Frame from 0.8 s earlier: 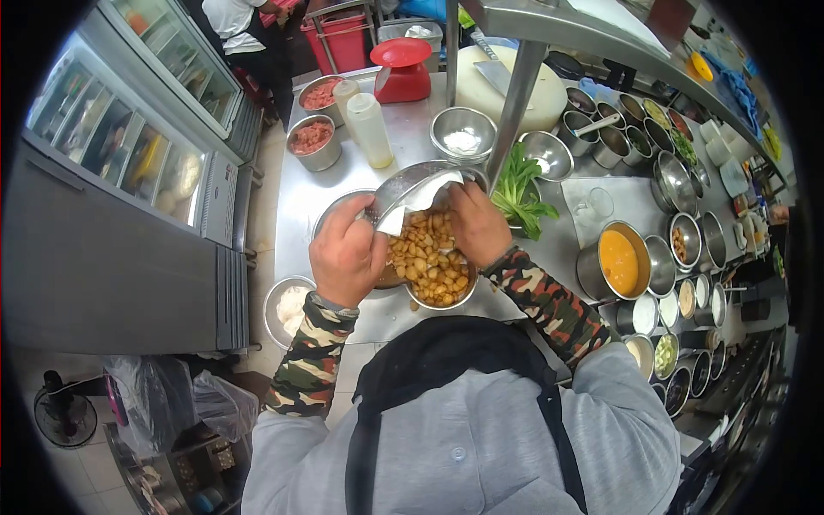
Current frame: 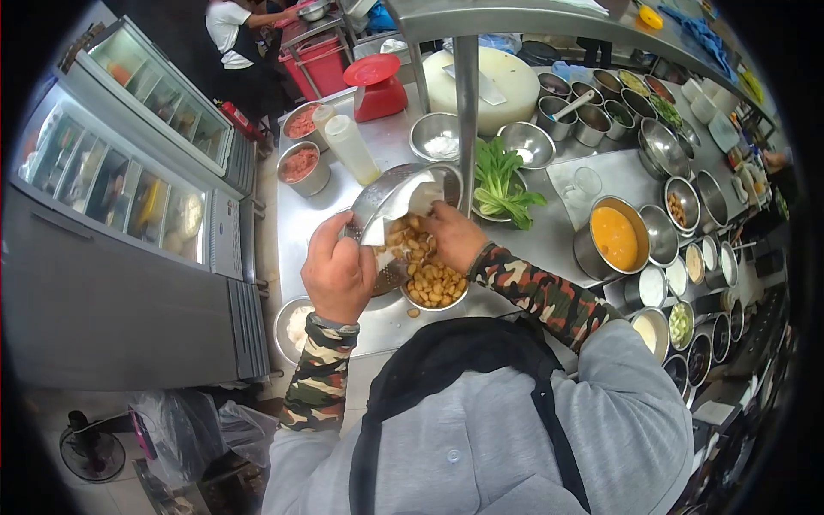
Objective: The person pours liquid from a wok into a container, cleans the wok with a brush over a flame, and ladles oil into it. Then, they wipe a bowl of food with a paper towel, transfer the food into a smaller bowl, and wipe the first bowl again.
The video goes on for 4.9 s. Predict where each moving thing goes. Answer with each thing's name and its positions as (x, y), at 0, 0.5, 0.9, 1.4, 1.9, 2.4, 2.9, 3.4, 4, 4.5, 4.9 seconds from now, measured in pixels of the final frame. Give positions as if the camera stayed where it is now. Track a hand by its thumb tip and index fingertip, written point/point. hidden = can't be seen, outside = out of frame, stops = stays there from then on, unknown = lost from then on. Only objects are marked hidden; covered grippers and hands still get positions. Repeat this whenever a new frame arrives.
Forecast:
perforated steel colander: (402, 225) (395, 221) (403, 223) (416, 217) (411, 217) (408, 222) (412, 218) (413, 214) (405, 203) (393, 205) (376, 212)
white paper towel: (403, 206) (394, 205) (404, 203) (413, 199) (407, 207) (397, 213) (402, 220) (410, 213) (411, 221) (395, 201) (358, 251)
left hand: (359, 244)/(351, 252) (352, 241)/(346, 247) (359, 239)/(352, 246) (356, 225)/(354, 229) (356, 225)/(351, 233) (355, 230)/(352, 236) (364, 236)/(356, 246) (363, 238)/(356, 254) (355, 231)/(347, 248) (334, 224)/(333, 221) (316, 227)/(318, 224)
right hand: (439, 237)/(422, 217) (427, 215)/(425, 207) (418, 242)/(405, 226) (400, 260)/(378, 244) (412, 254)/(400, 238) (411, 212)/(408, 187) (434, 237)/(424, 213) (437, 221)/(438, 193) (437, 258)/(424, 243) (426, 227)/(431, 181) (388, 264)/(372, 253)

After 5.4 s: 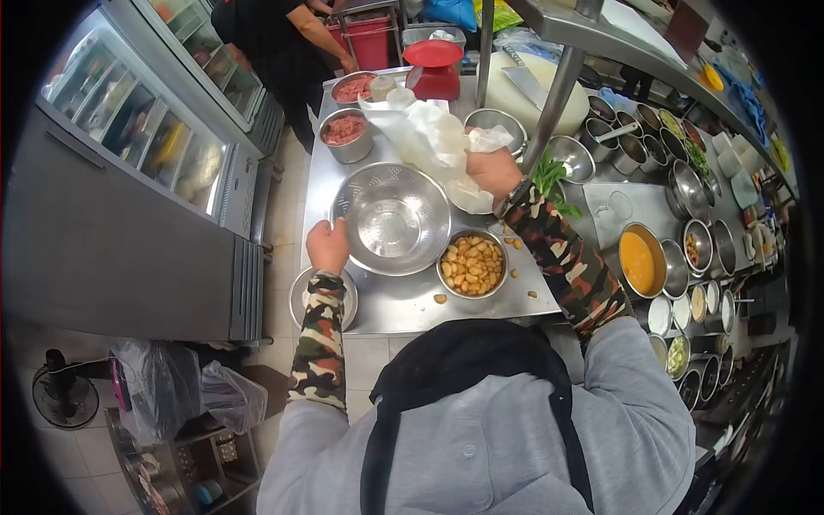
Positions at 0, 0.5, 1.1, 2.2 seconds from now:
perforated steel colander: (390, 219) (381, 202) (665, 180) hidden
white paper towel: (431, 144) (619, 237) (716, 384) outside
large steel mixing bowl: (390, 225) (383, 204) (668, 184) hidden
left hand: (342, 216)/(335, 229) (329, 206)/(324, 206) (638, 175)/(631, 170) (259, 455)/(294, 454)
right hand: (447, 157)/(445, 144) (604, 255)/(603, 243) (703, 375)/(703, 367) outside/(271, 488)

